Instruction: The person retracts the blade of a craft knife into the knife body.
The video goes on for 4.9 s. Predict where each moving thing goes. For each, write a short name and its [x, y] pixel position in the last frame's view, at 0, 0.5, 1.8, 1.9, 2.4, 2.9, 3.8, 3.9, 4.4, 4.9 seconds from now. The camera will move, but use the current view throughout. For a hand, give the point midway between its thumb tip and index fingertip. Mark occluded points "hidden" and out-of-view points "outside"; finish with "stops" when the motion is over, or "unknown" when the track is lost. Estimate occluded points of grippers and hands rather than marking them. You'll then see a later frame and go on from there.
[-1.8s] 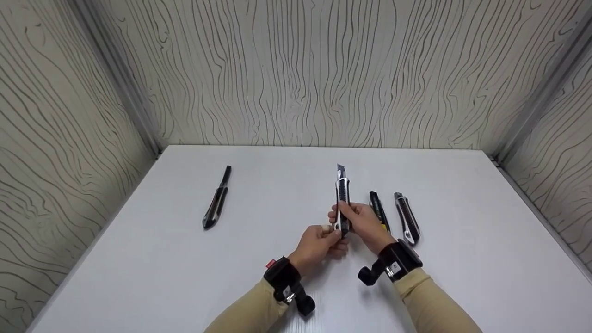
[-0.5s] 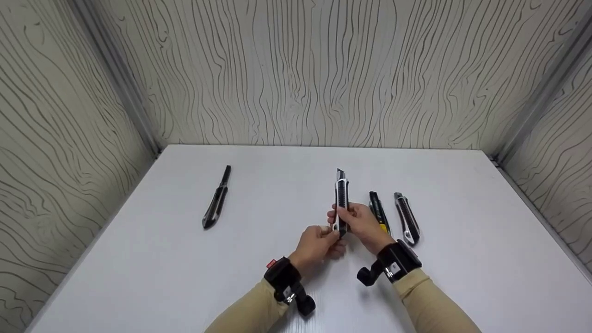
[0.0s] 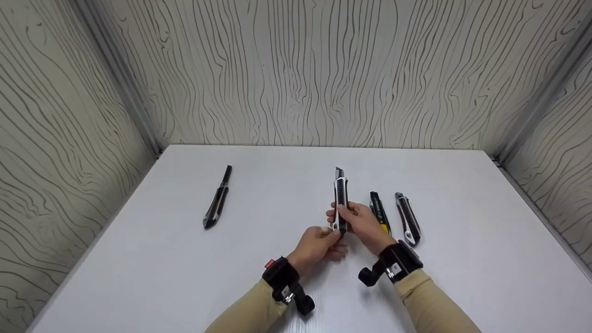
silver and black craft knife: [340, 203] [341, 205] [341, 205] [342, 205] [341, 204] [338, 205] [346, 212] [347, 214] [350, 219] [350, 219]
right hand: [343, 215] [344, 216] [343, 218] [343, 218] [342, 220] [341, 222] [349, 228] [351, 230] [355, 233] [359, 232]

